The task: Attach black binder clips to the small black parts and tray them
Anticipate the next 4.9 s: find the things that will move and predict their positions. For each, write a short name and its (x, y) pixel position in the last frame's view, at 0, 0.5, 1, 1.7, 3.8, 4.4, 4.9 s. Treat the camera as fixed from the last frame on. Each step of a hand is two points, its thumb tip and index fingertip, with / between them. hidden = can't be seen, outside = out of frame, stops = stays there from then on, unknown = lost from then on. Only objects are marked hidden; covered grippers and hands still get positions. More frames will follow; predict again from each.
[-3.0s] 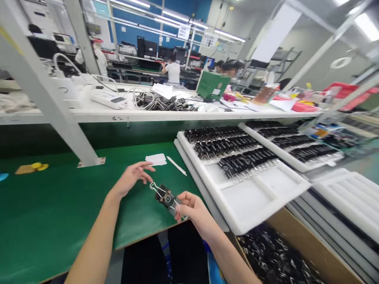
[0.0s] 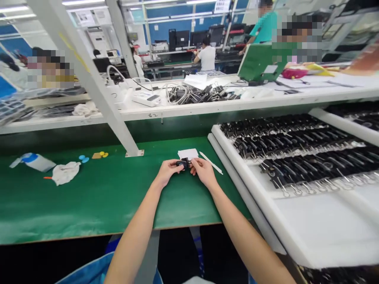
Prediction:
small black part with ring mark: (180, 164) (180, 163) (179, 163) (180, 164) (185, 174) (187, 172) (188, 178)
left hand: (185, 167)/(184, 162) (184, 164)/(183, 161) (183, 163)/(180, 158) (184, 165)/(182, 159) (192, 175)/(193, 169) (191, 171)/(191, 167) (192, 176)/(193, 171)

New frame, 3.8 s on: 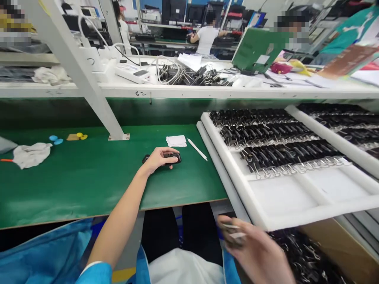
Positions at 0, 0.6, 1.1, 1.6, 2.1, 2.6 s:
small black part with ring mark: (172, 158) (174, 156) (175, 161) (176, 161) (180, 167) (261, 163)
worn black binder clip: hidden (189, 159) (187, 165) (184, 167) (186, 172) (266, 173)
left hand: (180, 158)/(180, 153) (178, 155)/(178, 151) (179, 160)/(181, 156) (180, 164)/(183, 161) (182, 155)/(184, 153) (166, 140)/(166, 142)

